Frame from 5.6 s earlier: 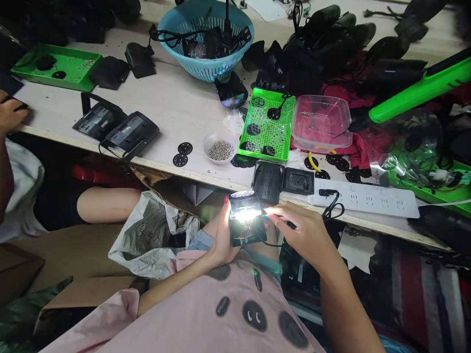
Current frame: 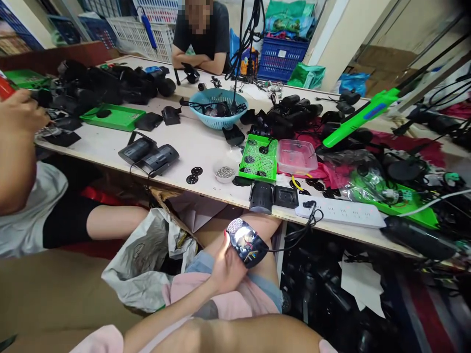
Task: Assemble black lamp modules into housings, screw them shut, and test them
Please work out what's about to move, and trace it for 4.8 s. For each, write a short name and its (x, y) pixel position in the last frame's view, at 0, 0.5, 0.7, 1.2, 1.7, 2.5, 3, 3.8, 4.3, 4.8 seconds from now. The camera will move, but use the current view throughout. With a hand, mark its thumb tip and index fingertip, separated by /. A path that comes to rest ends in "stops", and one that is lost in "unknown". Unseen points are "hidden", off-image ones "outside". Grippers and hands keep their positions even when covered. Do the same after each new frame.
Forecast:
open black lamp with power cord: (247, 243) (247, 244) (247, 244) (247, 236) (243, 232) (245, 224) (192, 212) (180, 211) stops
left hand: (229, 232)/(249, 228) (231, 231)/(252, 228) (231, 232)/(251, 227) (227, 225)/(249, 222) (229, 221)/(248, 217) (231, 213)/(249, 210) (189, 193)/(205, 198) (175, 201)/(183, 202) (173, 204)/(188, 204) (168, 202)/(184, 203)

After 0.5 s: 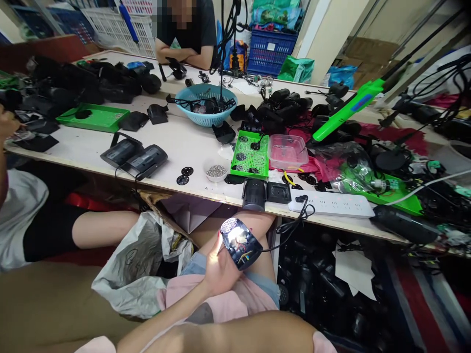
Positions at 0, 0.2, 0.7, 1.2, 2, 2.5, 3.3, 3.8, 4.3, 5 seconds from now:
open black lamp with power cord: (241, 243) (240, 243) (239, 235) (235, 231) (237, 223) (182, 214) (169, 214) (167, 215) (171, 216) (165, 218)
left hand: (224, 231)/(244, 227) (224, 232)/(244, 226) (220, 226)/(241, 221) (221, 221)/(240, 216) (223, 213)/(241, 209) (178, 196)/(195, 200) (164, 205)/(172, 205) (161, 208)/(178, 207) (156, 206)/(173, 206) (152, 201)/(175, 202)

